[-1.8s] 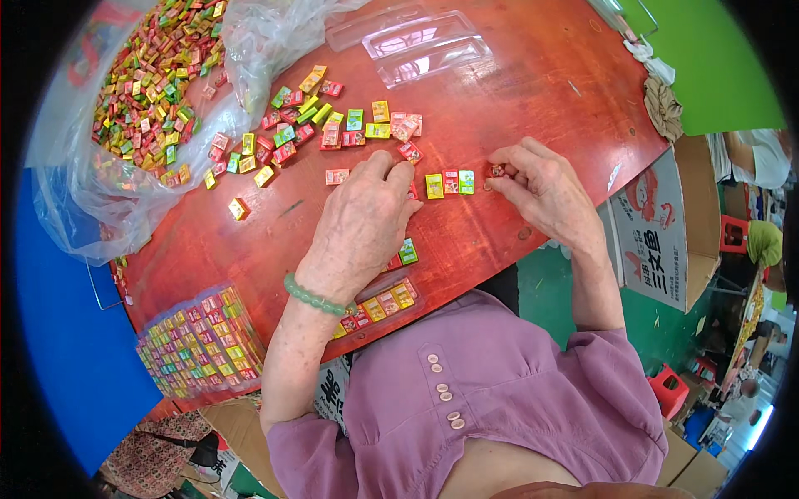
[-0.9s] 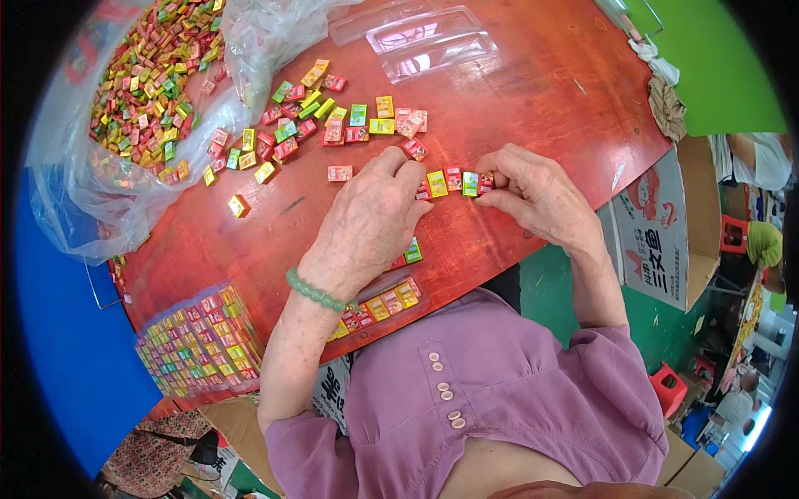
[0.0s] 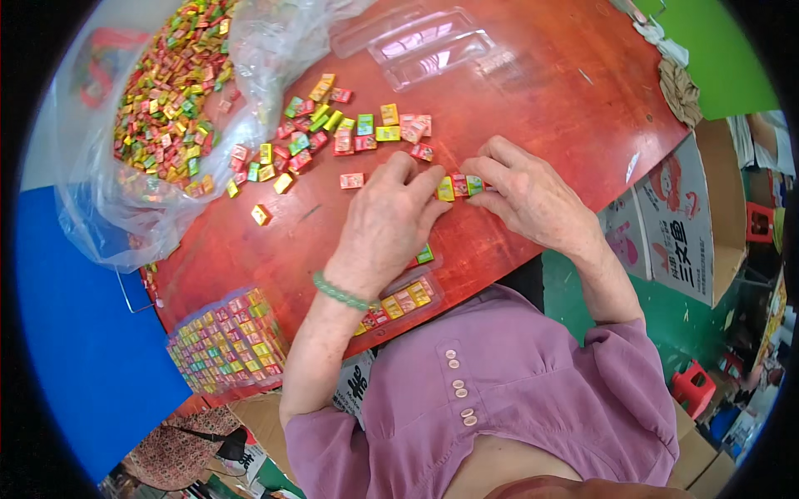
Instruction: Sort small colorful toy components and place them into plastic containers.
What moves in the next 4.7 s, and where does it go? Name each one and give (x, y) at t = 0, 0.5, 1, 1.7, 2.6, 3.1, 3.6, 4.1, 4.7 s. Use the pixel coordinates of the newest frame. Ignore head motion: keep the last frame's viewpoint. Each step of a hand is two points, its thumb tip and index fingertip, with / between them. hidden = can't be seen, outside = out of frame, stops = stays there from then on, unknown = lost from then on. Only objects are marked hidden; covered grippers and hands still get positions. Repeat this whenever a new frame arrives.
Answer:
row of colorful toy blocks: (458, 186) (424, 199) (388, 211) (381, 201) (410, 202) (410, 191) (436, 65) (441, 63) (429, 69)
pink toy block: (352, 181) (352, 181) (352, 181) (404, 214) (403, 201) (406, 190) hidden hidden hidden
left hand: (442, 210)/(439, 177) (407, 221)/(402, 194) (385, 227)/(378, 205) (380, 217)/(369, 197) (401, 215)/(386, 182) (399, 204)/(388, 179) (428, 80)/(410, 72) (436, 85)/(417, 68) (418, 112)/(405, 80)
right hand: (477, 201)/(468, 168) (442, 213)/(437, 185) (392, 183)/(378, 165) (413, 203)/(414, 181) (434, 217)/(418, 184) (430, 202)/(423, 174) (455, 70)/(436, 47) (464, 68)/(453, 48) (462, 106)/(453, 59)

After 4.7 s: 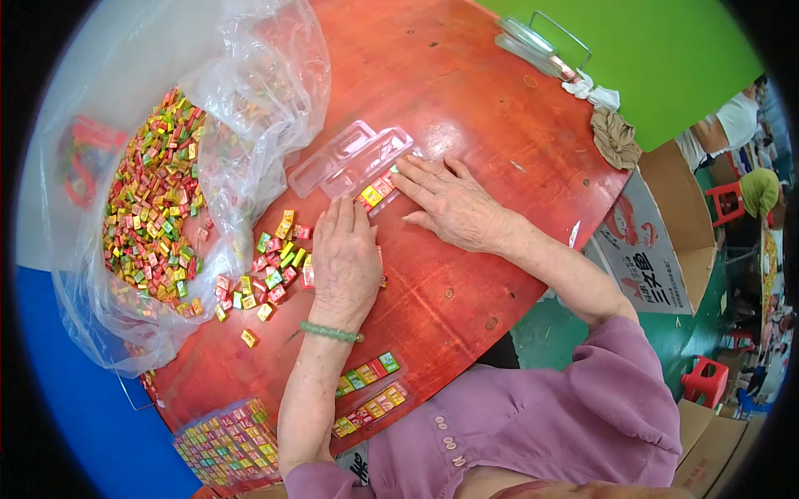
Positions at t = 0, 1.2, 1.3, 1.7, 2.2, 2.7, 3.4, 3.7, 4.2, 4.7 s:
clear tray of yellow and red blocks: (370, 410) (370, 410) (370, 410) (370, 410) (370, 410) (370, 410) (370, 410) (370, 410) (363, 415) (362, 428)
clear plastic tray: (378, 192) (434, 241) (436, 266) (410, 295) (366, 338) (348, 351) (331, 354) stops
row of colorful toy blocks: (378, 190) (435, 239) (436, 264) (410, 293) (367, 335) (349, 348) (331, 352) stops
left hand: (373, 232)/(358, 204) (361, 250)/(342, 222) (346, 258)/(330, 231) (318, 329)/(295, 302) (417, 406)/(366, 371) (397, 408)/(371, 385) (400, 405)/(369, 381) (395, 414)/(350, 392) (373, 424)/(335, 410) (361, 439)/(332, 424)
right hand: (412, 219)/(398, 175) (465, 273)/(451, 227) (467, 296)/(452, 252) (453, 311)/(430, 280) (420, 338)/(391, 324) (410, 347)/(377, 336) (392, 359)/(362, 344) (406, 369)/(386, 350) (414, 391)/(407, 369) (412, 404)/(401, 382)

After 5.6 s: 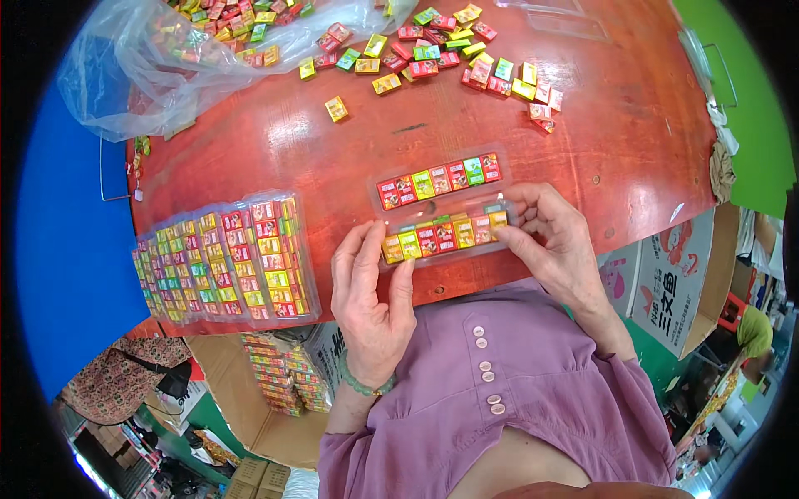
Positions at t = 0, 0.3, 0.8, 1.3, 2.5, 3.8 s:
clear tray of yellow and red blocks: (444, 237) (452, 205) (429, 188) (402, 227) (334, 251) (317, 260)
clear tray of green, yellow and red blocks: (442, 221) (451, 211) (439, 199) (418, 228) (340, 252) hidden
clear plastic tray: (439, 181) (439, 181) (445, 205) (430, 229) (346, 251) hidden
yellow toy block: hidden hidden hidden hidden (523, 90) (487, 170)
left hand: (398, 263)/(377, 222) (406, 237)/(379, 193) (410, 213)/(374, 165) (420, 267)/(393, 224) (432, 299)/(404, 251) (466, 169)/(462, 136)
right hand: (498, 231)/(500, 198) (510, 200)/(512, 164) (490, 209)/(467, 131) (460, 206)/(401, 183) (361, 228)/(357, 172) (537, 179)/(536, 156)

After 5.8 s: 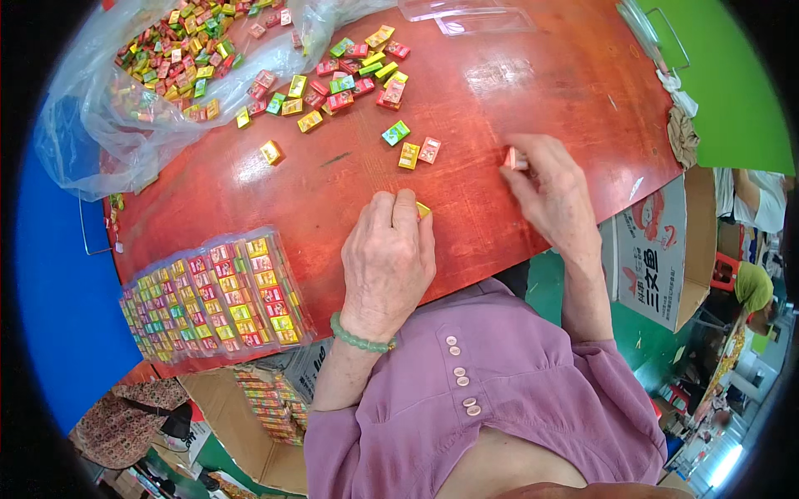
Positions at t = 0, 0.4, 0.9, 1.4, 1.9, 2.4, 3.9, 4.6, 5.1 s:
row of red, pink and yellow toy blocks: hidden (479, 205) (497, 204) (455, 215) (452, 212) (455, 215) (446, 215) (479, 27) (477, 26)
left hand: (420, 220)/(411, 192) (430, 226)/(419, 192) (427, 237)/(408, 200) (433, 231)/(428, 199) (437, 235)/(433, 199) (440, 238)/(432, 201) (429, 233)/(426, 204) (472, 38)/(461, 25) (463, 43)/(452, 15)
right hand: (515, 165)/(519, 139) (475, 222)/(469, 187) (499, 222)/(494, 191) (461, 232)/(456, 204) (479, 225)/(473, 188) (463, 197)/(455, 161) (466, 228)/(466, 200) (499, 33)/(496, 20) (500, 43)/(492, 14)

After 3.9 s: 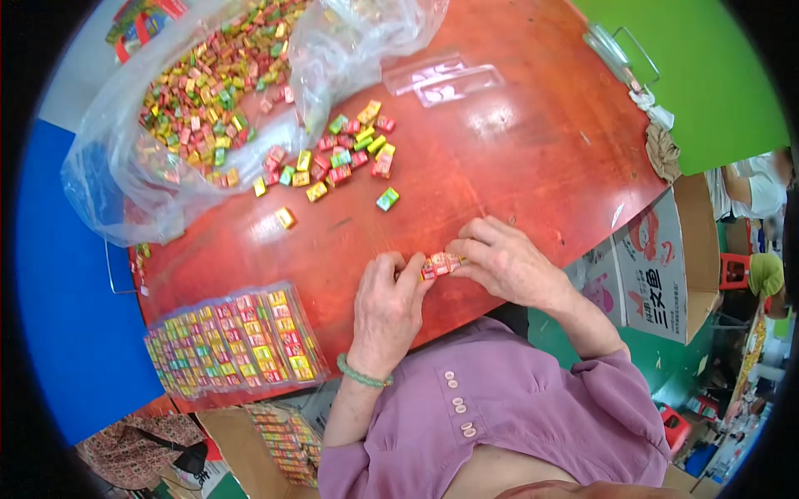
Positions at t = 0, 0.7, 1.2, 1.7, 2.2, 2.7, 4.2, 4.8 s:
clear plastic tray: (459, 86) (459, 86) (459, 86) (455, 88) (469, 112) (459, 222) (442, 269) (432, 275)
row of red, pink and yellow toy blocks: (439, 264) (458, 85) (457, 84) (454, 88) (470, 116) (461, 223) (448, 264) (432, 275)
green toy block: (387, 198) (387, 198) (387, 198) (387, 198) (387, 198) (387, 198) (413, 148) (412, 173)
pink-red toy block: hidden hidden hidden hidden hidden hidden (389, 166) (400, 184)
left hand: (425, 281)/(420, 256) (450, 100)/(439, 90) (444, 106)/(432, 80) (457, 120)/(438, 80) (476, 151)/(454, 105) (472, 259)/(446, 211) (443, 299)/(422, 255) (372, 204)/(365, 170)
right hand: (457, 274)/(454, 250) (473, 92)/(470, 80) (477, 100)/(467, 73) (464, 123)/(458, 76) (478, 163)/(473, 106) (481, 287)/(468, 211) (410, 154)/(409, 136) (405, 193)/(392, 175)

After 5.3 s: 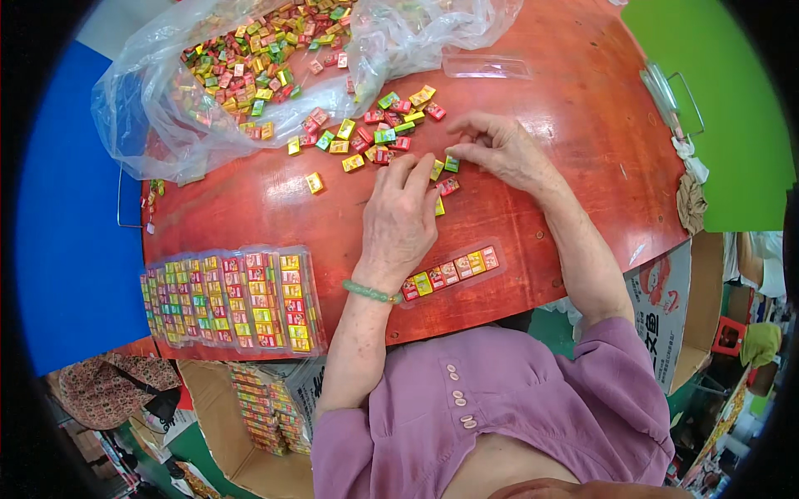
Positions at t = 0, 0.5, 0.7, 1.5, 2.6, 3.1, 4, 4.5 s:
green toy block: (452, 162) (452, 162) (451, 162) (452, 166) (427, 191) (429, 188) (431, 182) (428, 189)
yellow toy block: (438, 206) (438, 206) (438, 206) (431, 202) (385, 203) (381, 201) hidden hidden
yellow toy block: (436, 170) (436, 170) (436, 170) (436, 170) (411, 197) stops
pink-red toy block: (448, 186) (448, 191) (414, 183) hidden hidden hidden hidden hidden
red toy block: hidden hidden hidden hidden (389, 156) (388, 154) (402, 191) (408, 197)
left hand: (438, 194)/(430, 163) (446, 198)/(440, 183) (418, 195)/(410, 183) (430, 221)/(421, 184) (396, 211)/(386, 194) (391, 204)/(383, 197) (405, 211)/(390, 181) (406, 210)/(398, 187)
right hand: (451, 148)/(450, 144) (462, 162)/(453, 142) (455, 170)/(449, 149) (456, 176)/(451, 156) (422, 206)/(417, 181) (403, 173)/(401, 150) (444, 193)/(428, 155) (431, 199)/(420, 179)

